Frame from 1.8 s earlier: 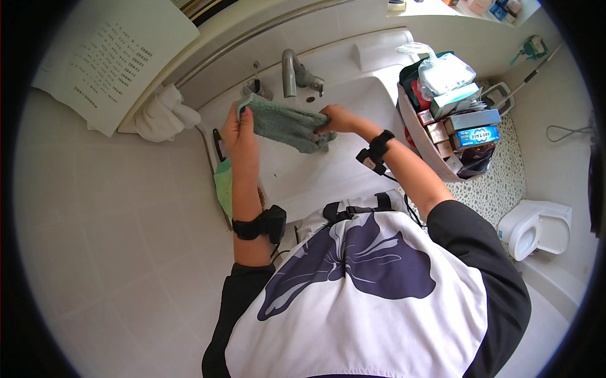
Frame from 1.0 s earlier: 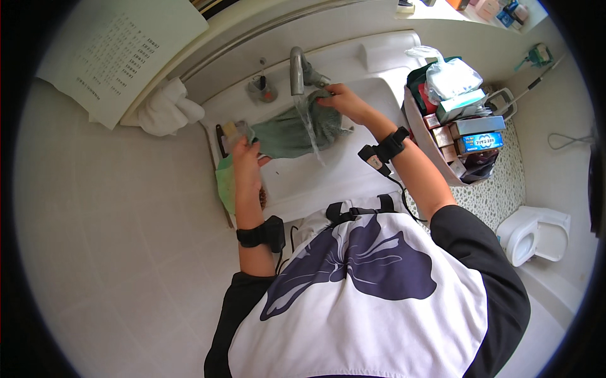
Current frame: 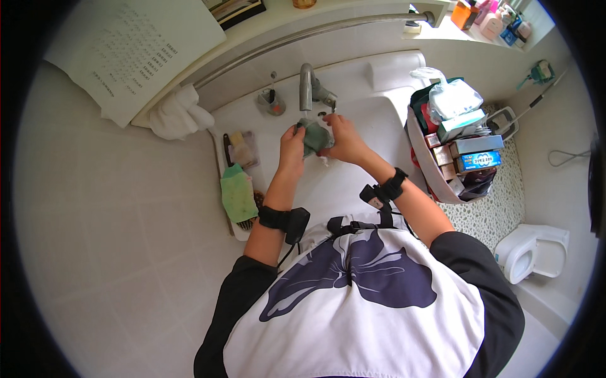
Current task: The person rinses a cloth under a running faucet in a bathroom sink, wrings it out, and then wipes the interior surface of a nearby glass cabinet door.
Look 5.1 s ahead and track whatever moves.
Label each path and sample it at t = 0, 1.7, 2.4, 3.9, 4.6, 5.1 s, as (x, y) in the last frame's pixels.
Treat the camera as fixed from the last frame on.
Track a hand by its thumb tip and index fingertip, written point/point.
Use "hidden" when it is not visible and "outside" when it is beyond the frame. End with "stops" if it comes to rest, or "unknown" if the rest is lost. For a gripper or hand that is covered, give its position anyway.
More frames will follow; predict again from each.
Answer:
gray-green cloth: (315, 137) (307, 160) (317, 135) (314, 131) (305, 131) (297, 139)
left hand: (301, 126)/(306, 123) (274, 156)/(282, 153) (327, 147)/(318, 127) (311, 138)/(309, 120) (308, 135)/(299, 120) (292, 136)/(286, 128)
right hand: (322, 145)/(324, 119) (329, 128)/(318, 117) (317, 129)/(306, 119) (322, 152)/(316, 123) (303, 153)/(301, 134) (311, 159)/(310, 144)

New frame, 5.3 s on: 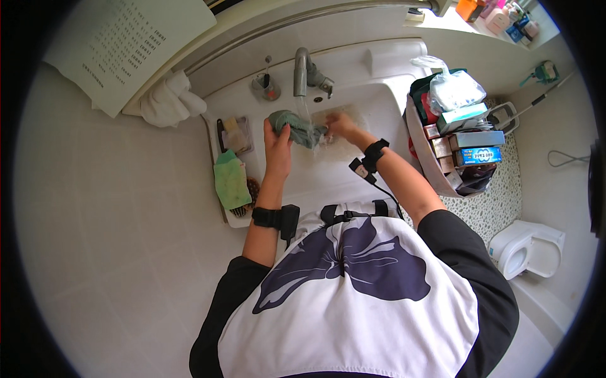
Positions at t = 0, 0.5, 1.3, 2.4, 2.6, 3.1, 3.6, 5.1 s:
gray-green cloth: (295, 129) (280, 144) (283, 110) (289, 115) (290, 127) (324, 134) (329, 132) (324, 139)
left hand: (286, 126)/(281, 118) (273, 146)/(267, 134) (279, 112)/(271, 84) (284, 123)/(281, 93) (290, 136)/(284, 112) (295, 139)/(290, 135) (316, 120)/(321, 123) (319, 128)/(317, 125)
right hand: (327, 134)/(325, 124) (326, 99)/(326, 97) (318, 102)/(324, 91) (324, 97)/(321, 97) (309, 143)/(298, 116) (329, 136)/(322, 122) (336, 138)/(329, 129) (332, 160)/(332, 158)

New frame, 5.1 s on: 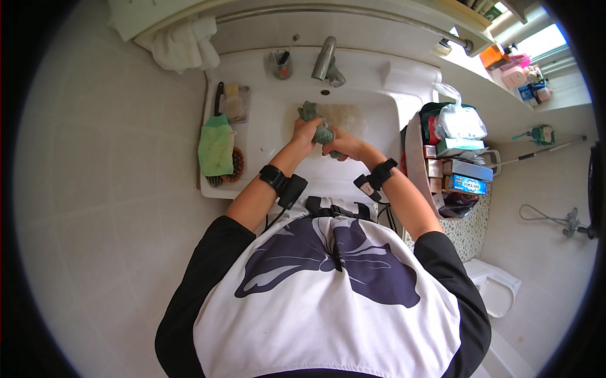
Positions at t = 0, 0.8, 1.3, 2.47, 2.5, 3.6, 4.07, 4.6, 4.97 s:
gray-green cloth: (321, 131) (316, 146) (328, 134) (325, 143) (324, 143) (306, 134) (309, 156) (312, 136) (319, 129)
left hand: (319, 119)/(318, 116) (333, 153)/(336, 145) (322, 136)/(327, 118) (330, 142)/(346, 141) (331, 144)/(345, 142) (316, 141)/(314, 143) (316, 169)/(330, 176) (312, 145)/(310, 140) (319, 139)/(314, 131)
right hand: (324, 153)/(324, 151) (336, 131)/(329, 111) (325, 139)/(328, 136) (350, 117)/(343, 103) (350, 120)/(345, 107) (345, 135)/(342, 114) (318, 141)/(314, 137) (318, 141)/(319, 138) (325, 140)/(325, 124)

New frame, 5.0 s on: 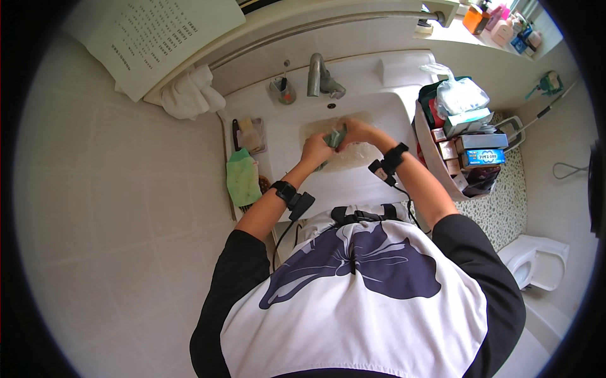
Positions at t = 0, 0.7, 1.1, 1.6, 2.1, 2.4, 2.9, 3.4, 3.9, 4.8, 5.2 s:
gray-green cloth: (333, 141) (312, 128) (325, 126) (313, 132) (339, 142) (336, 143) (328, 183) (327, 141) (312, 131) (324, 189) (335, 142)
left hand: (335, 150)/(329, 145) (321, 124)/(321, 127) (331, 136)/(334, 131) (320, 128)/(323, 129) (341, 154)/(331, 152) (343, 150)/(331, 134) (345, 187)/(357, 189) (324, 144)/(325, 138) (316, 125)/(312, 127) (340, 179)/(357, 179) (323, 146)/(324, 132)
right hand: (341, 150)/(338, 135) (330, 145)/(332, 135) (330, 161)/(332, 158) (336, 157)/(333, 146) (350, 143)/(348, 132) (342, 153)/(341, 142) (352, 157)/(342, 151) (340, 150)/(341, 146) (347, 138)/(335, 126) (340, 161)/(338, 155) (335, 145)/(331, 137)

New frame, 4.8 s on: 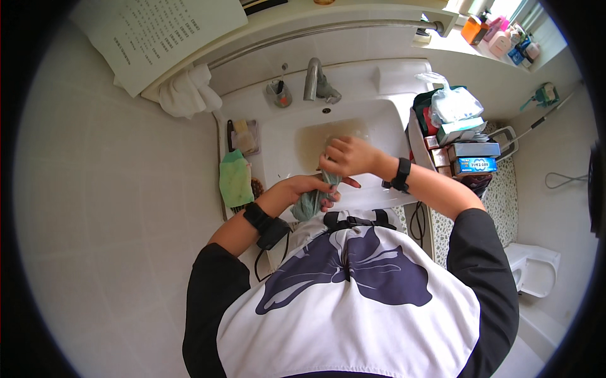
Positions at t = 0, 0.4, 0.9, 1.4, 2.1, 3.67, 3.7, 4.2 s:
gray-green cloth: (317, 192) (330, 147) (336, 152) (319, 175) (330, 144) (287, 290) (287, 294) (322, 348)
left hand: (334, 183)/(350, 184) (317, 149)/(319, 136) (344, 152)/(343, 146) (330, 169)/(334, 172) (326, 152)/(328, 136) (297, 297)/(281, 293) (297, 302)/(282, 298) (333, 348)/(322, 353)
right hand: (334, 165)/(332, 159) (330, 150)/(326, 141) (349, 116)/(337, 126) (345, 161)/(330, 148) (333, 152)/(334, 144) (377, 202)/(373, 194) (373, 205)/(370, 198) (316, 268)/(322, 259)

